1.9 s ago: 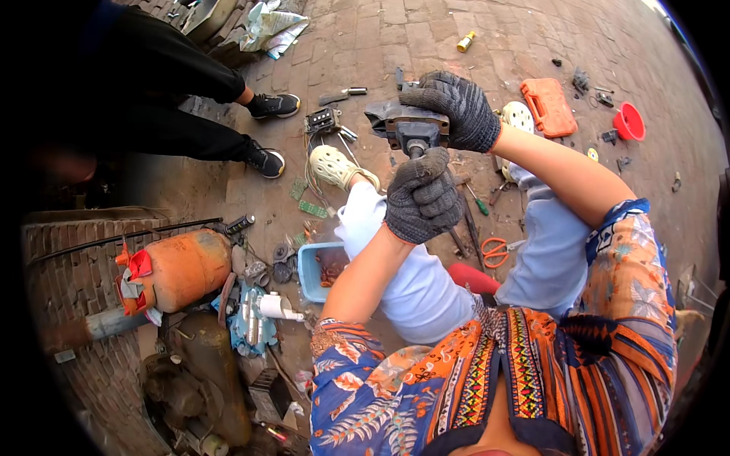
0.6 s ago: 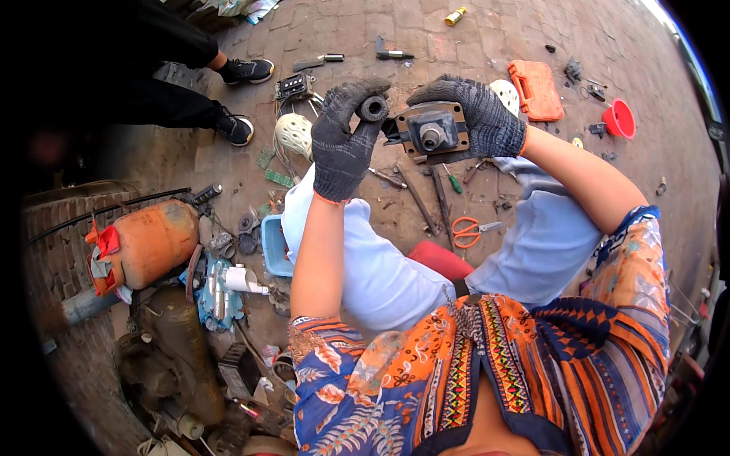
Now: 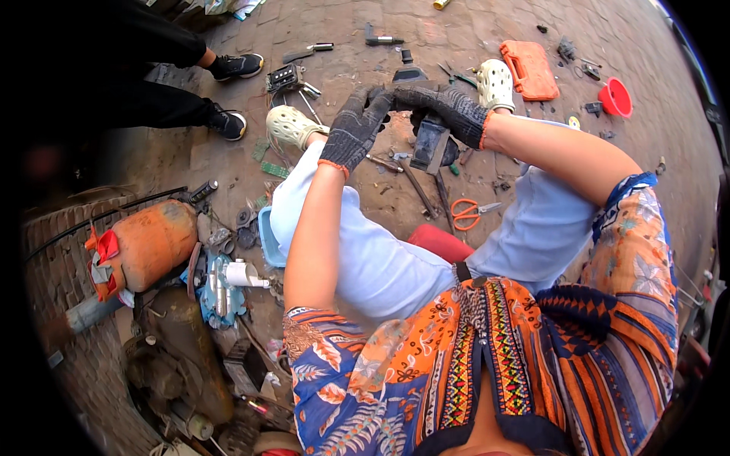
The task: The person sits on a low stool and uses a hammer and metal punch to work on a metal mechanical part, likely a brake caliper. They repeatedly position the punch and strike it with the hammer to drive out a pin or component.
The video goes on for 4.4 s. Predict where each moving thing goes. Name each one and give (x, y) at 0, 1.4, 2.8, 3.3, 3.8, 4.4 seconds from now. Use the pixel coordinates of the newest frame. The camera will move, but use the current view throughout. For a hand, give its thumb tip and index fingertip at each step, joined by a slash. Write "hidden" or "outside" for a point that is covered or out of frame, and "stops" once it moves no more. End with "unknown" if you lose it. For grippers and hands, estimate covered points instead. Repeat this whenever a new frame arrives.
dark metal coil block with square flange: (431, 142) (373, 125) hidden hidden hidden hidden
left hand: (383, 96)/(384, 94) (403, 211)/(393, 192) (592, 319)/(600, 300) (425, 104)/(434, 97) (421, 64)/(425, 60) (474, 75)/(477, 68)
right hand: (405, 96)/(397, 101) (372, 156)/(383, 154) (610, 168)/(604, 164) (585, 145)/(578, 150) (488, 171)/(492, 169) (463, 154)/(467, 151)

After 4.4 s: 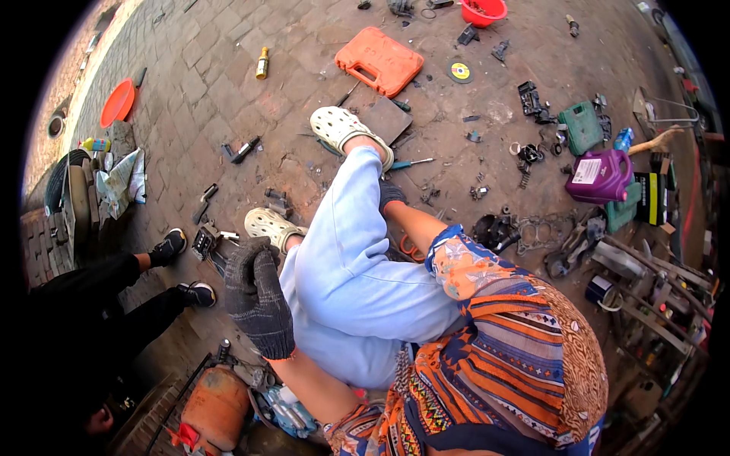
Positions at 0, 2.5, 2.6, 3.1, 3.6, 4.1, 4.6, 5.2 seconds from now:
heavy hammer with dark handle: (402, 252) (402, 252) (402, 252) hidden hidden hidden (424, 240) (407, 252)
left hand: (259, 258)/(257, 243) (269, 293)/(267, 280) (271, 294)/(268, 281) (267, 291)/(262, 278) (264, 290)/(253, 280) (255, 303)/(250, 291) (259, 286)/(254, 277) (251, 297)/(245, 287)
right hand: (375, 193)/(377, 184) (428, 190)/(439, 178) (426, 215)/(438, 205) (377, 254)/(378, 244) (381, 249)/(382, 236) (390, 232)/(393, 220) (434, 237)/(444, 238) (437, 198)/(449, 200)

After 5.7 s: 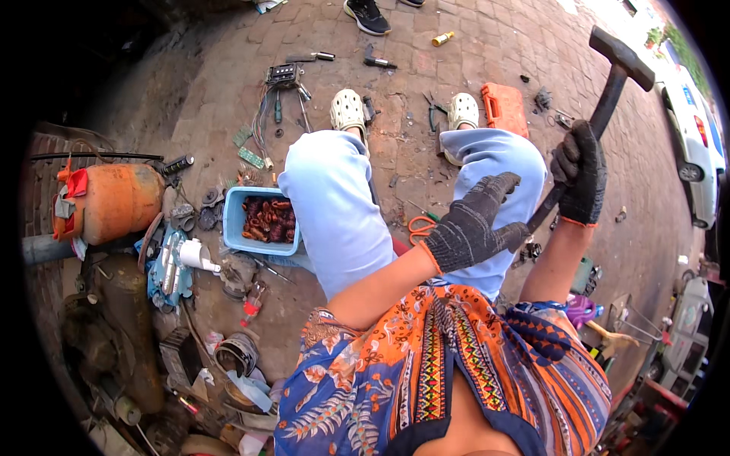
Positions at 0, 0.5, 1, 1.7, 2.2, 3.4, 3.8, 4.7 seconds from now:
heavy hammer with dark handle: (606, 103) (411, 178) (405, 189) (399, 201) (404, 166) (425, 72) (397, 126) (459, 71)
left hand: (515, 227)/(513, 181) (423, 235)/(422, 234) (402, 224)/(402, 228) (415, 230)/(414, 234) (417, 231)/(405, 224) (423, 168)/(416, 159) (399, 194)/(394, 200) (437, 168)/(430, 167)
right hand: (581, 129)/(575, 136) (402, 176)/(404, 182) (377, 190)/(380, 196) (383, 206)/(387, 214) (398, 183)/(401, 190) (421, 100)/(411, 115) (389, 152)/(391, 164) (451, 96)/(434, 115)

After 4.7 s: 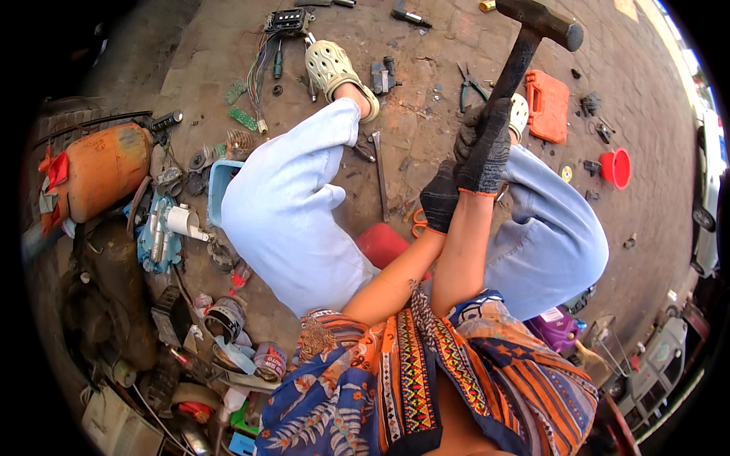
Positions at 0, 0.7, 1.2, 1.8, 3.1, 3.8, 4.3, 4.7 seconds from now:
dark metal coil block with square flange: hidden hidden hidden hidden hidden (413, 79) (430, 96) (430, 56)
dark metal coil block with square flange: (383, 78) (383, 78) (383, 78) hidden (371, 81) hidden hidden (431, 91)
heavy hammer with dark handle: (519, 63) (542, 66) (410, 101) (510, 53) (420, 109) stops
left hand: (461, 167)/(453, 163) (467, 177)/(460, 169) (433, 178)/(429, 176) (433, 151)/(429, 149) (368, 84)/(365, 72) (418, 115)/(435, 61) (432, 131)/(439, 43) (434, 83)/(420, 47)
right hand: (506, 99)/(476, 117) (521, 110)/(489, 123) (413, 121)/(415, 138) (461, 84)/(440, 93) (414, 110)/(416, 111) (423, 81)/(435, 66) (450, 99)/(452, 82) (455, 87)/(450, 62)

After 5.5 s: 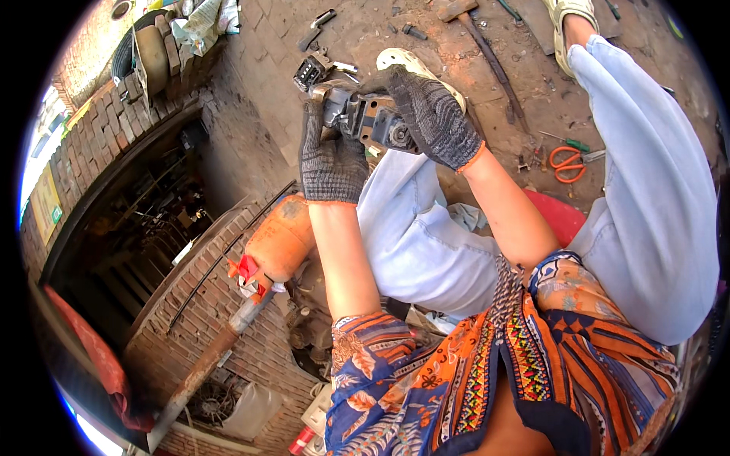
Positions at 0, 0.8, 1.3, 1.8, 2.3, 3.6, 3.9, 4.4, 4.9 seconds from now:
dark metal coil block with square flange: (340, 109) (352, 94) (357, 90) (353, 109) (358, 107) (427, 98) (428, 105) (433, 81) (441, 78)
dark metal coil block with square flange: (386, 124) (399, 128) (408, 124) (385, 78) (391, 83) (467, 48) (460, 76) (464, 72) (467, 63)
left hand: (326, 118)/(335, 94) (330, 102)/(344, 84) (338, 92)/(344, 81) (417, 121)/(346, 71) (415, 127)/(353, 71) (444, 119)/(410, 90) (437, 107)/(428, 107) (425, 75)/(425, 74) (441, 78)/(432, 63)
right hand: (397, 114)/(381, 80) (410, 109)/(405, 66) (414, 113)/(406, 71) (383, 122)/(399, 45) (386, 127)/(403, 43) (501, 54)/(470, 33) (476, 62)/(459, 60) (469, 62)/(460, 62) (471, 86)/(480, 86)

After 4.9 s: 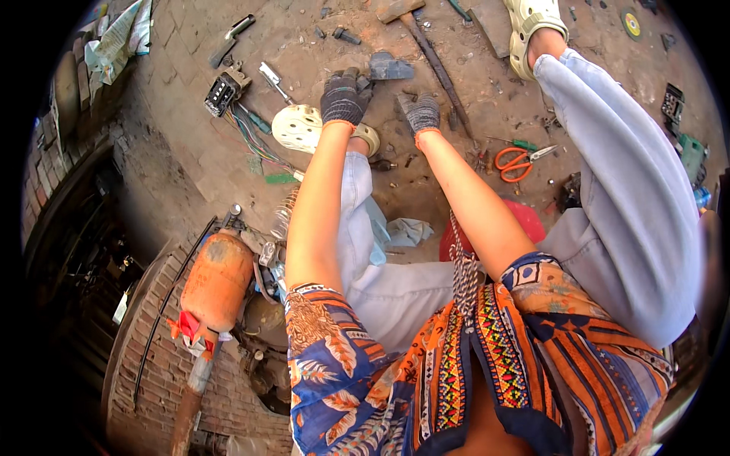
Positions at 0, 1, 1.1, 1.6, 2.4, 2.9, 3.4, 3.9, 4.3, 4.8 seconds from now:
dark metal coil block with square flange: (365, 87) (393, 104) (393, 107) hidden hidden hidden hidden hidden hidden hidden
dark metal coil block with square flange: (391, 67) (410, 82) (414, 88) (414, 88) (405, 90) (403, 92) (400, 94) (417, 85) (417, 93) (406, 98)
left hand: (365, 86)/(354, 70) (398, 108)/(380, 89) (400, 106)/(378, 87) (399, 115)/(386, 100) (390, 92)/(385, 81) (394, 91)/(386, 83) (383, 106)/(370, 94) (383, 102)/(374, 88) (387, 114)/(371, 91) (385, 112)/(360, 85)
right hand: (396, 92)/(404, 91) (438, 77)/(447, 78) (453, 77)/(458, 82) (454, 75)/(461, 76) (423, 57)/(454, 63) (420, 56)/(444, 55) (421, 61)/(439, 58) (473, 70)/(473, 88) (500, 63)/(499, 75) (417, 97)/(409, 76)

